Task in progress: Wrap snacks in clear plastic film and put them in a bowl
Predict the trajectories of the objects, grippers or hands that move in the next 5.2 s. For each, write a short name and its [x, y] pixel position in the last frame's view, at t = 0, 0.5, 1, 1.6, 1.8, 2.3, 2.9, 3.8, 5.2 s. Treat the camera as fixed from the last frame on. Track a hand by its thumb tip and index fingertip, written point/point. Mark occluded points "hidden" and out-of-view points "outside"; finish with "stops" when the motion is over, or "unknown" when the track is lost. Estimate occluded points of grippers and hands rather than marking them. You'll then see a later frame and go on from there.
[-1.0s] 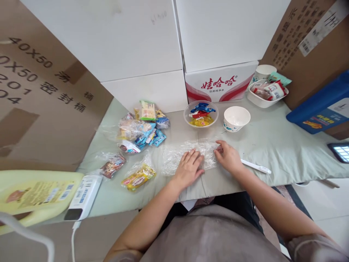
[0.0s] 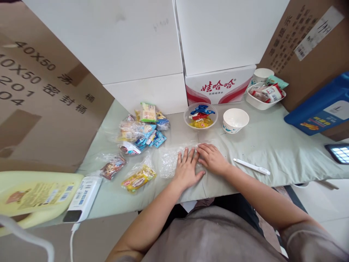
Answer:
clear plastic film: [190, 159] [195, 158] [198, 159] [197, 155] [198, 155] [206, 170] [206, 161] [206, 160] [211, 172]
left hand: [203, 171]/[198, 152] [174, 176]/[178, 172] [169, 164]/[172, 162] [181, 156]/[180, 147] [197, 167]/[194, 152] [205, 176]/[205, 170] [202, 180]/[203, 161] [197, 159]/[200, 159] [209, 175]/[213, 164]
right hand: [202, 157]/[198, 149] [219, 178]/[215, 163] [227, 160]/[224, 159] [212, 156]/[213, 147] [201, 172]/[201, 151] [227, 196]/[222, 186] [211, 157]/[206, 154] [209, 144]/[209, 141] [217, 189]/[210, 188]

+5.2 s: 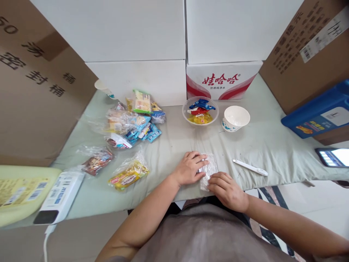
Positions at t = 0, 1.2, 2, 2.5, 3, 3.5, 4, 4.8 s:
clear plastic film: [208, 170] [212, 155] hidden hidden hidden hidden hidden hidden
clear plastic film: [131, 169] [131, 169] [131, 169] [139, 164] [190, 162] [185, 173] [211, 162] [201, 161]
yellow snack packet: [129, 175] [129, 175] [129, 175] [140, 170] [193, 167] [186, 171] [205, 163] [199, 165]
white utility knife: [250, 167] [250, 167] [250, 167] [246, 166] [238, 166] [194, 172] [245, 162] [264, 170]
left hand: [205, 173]/[210, 162] [202, 165]/[203, 155] [195, 163]/[198, 158] [140, 174]/[142, 158] [202, 176]/[198, 169] [182, 184]/[182, 179] [192, 168]/[192, 168] [189, 173]/[187, 166]
right hand: [214, 188]/[207, 187] [216, 155]/[211, 155] [232, 118]/[235, 121] [244, 167]/[241, 160] [239, 169]/[233, 163] [197, 182]/[190, 177] [244, 160]/[240, 157] [209, 160]/[203, 157]

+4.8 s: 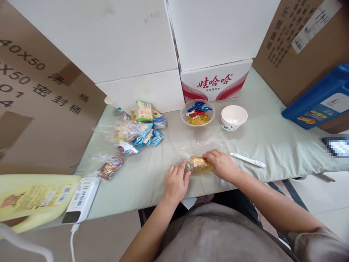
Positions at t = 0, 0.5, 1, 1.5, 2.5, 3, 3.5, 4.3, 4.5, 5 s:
clear plastic film: [201, 160] [202, 165] [200, 167] [206, 165] [193, 178] [198, 175] [194, 165] [195, 166] [195, 165] [194, 162]
yellow snack packet: [200, 164] [198, 170] [204, 159] [196, 127] [196, 118] stops
left hand: [190, 172]/[189, 166] [192, 164]/[194, 159] [190, 177]/[188, 164] [190, 177]/[187, 167] [183, 173]/[178, 163] [192, 170]/[193, 159] [178, 168]/[178, 163] [191, 195]/[192, 191] [187, 188]/[183, 187] [170, 155]/[169, 149]
right hand: [209, 159]/[203, 156] [202, 180]/[197, 164] [211, 160]/[208, 155] [205, 124]/[208, 122] [210, 171]/[204, 174] [208, 168]/[203, 165] [211, 166]/[207, 160] [211, 178]/[212, 179] [215, 179]/[215, 179] [219, 158]/[216, 151]

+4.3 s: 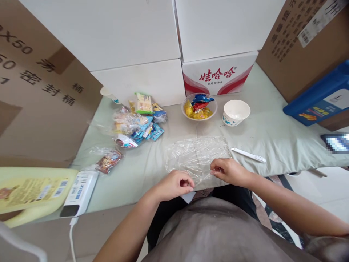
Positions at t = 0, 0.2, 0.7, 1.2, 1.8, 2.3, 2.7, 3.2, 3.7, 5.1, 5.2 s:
clear plastic film: [197, 160] [197, 159] [195, 156] [199, 157] [191, 159] [197, 161] [199, 155] [196, 153] [196, 158] [206, 158] [207, 156]
left hand: [193, 189]/[194, 184] [189, 182]/[185, 181] [171, 149]/[169, 143] [193, 159]/[196, 155] [179, 162]/[177, 147] [169, 176]/[176, 174] [168, 157]/[171, 155] [181, 152]/[180, 143] [179, 162]/[174, 152] [202, 153]/[203, 153] [201, 153]/[202, 154]
right hand: [213, 172]/[213, 172] [217, 173]/[216, 173] [220, 152]/[217, 146] [219, 147]/[216, 144] [203, 172]/[202, 153] [225, 182]/[219, 179] [228, 154]/[226, 154] [210, 153]/[210, 145] [218, 183]/[217, 160] [202, 144]/[200, 140] [206, 142]/[206, 136]

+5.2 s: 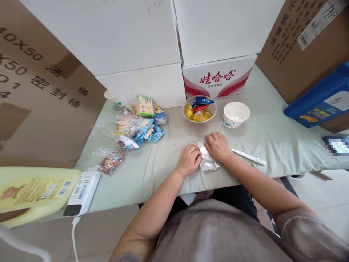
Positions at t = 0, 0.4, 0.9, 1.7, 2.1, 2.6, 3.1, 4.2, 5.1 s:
white utility knife: [249, 156] [249, 156] [249, 156] [249, 156] [249, 156] [249, 156] [249, 156] [244, 156] [212, 157]
clear plastic film: [125, 125] [125, 125] [125, 125] [125, 125] [125, 125] [125, 125] [125, 125] [123, 121] [201, 166]
yellow snack packet: [127, 125] [127, 125] [127, 125] [127, 125] [127, 125] [127, 125] [127, 125] [127, 122] [199, 164]
left hand: [201, 154]/[202, 156] [198, 154]/[203, 154] [204, 160]/[208, 157] [198, 158]/[206, 146] [204, 161]/[204, 162] [202, 164]/[203, 155] [200, 159]/[201, 156] [133, 124]/[130, 123] [198, 167]/[201, 166]
right hand: [206, 143]/[206, 138] [208, 176]/[203, 164] [213, 178]/[209, 172] [206, 152]/[206, 152] [209, 149]/[210, 150] [208, 166]/[204, 164] [232, 119]/[230, 117] [245, 163]/[243, 162] [220, 165]/[213, 160]

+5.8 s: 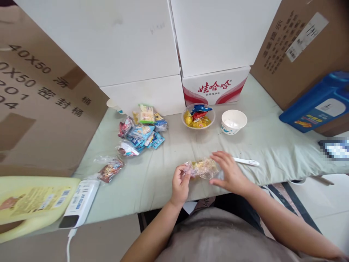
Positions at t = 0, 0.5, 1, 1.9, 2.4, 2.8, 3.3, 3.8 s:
clear plastic film: [201, 170] [202, 174] [208, 177] [211, 165] [204, 163] [194, 180] [194, 184] [192, 171]
yellow snack packet: [202, 168] [207, 168] [207, 164] [217, 110] [197, 118] stops
left hand: [187, 170]/[187, 170] [162, 173]/[160, 170] [202, 186]/[208, 184] [203, 183]/[203, 167] [202, 182]/[200, 167] [176, 189]/[177, 185] [183, 183]/[189, 174] [194, 157]/[189, 146]
right hand: [212, 176]/[211, 158] [232, 162]/[230, 160] [227, 188]/[226, 184] [215, 115]/[214, 107] [202, 167]/[196, 159] [223, 198]/[214, 178] [215, 190]/[206, 185] [203, 191]/[197, 187]

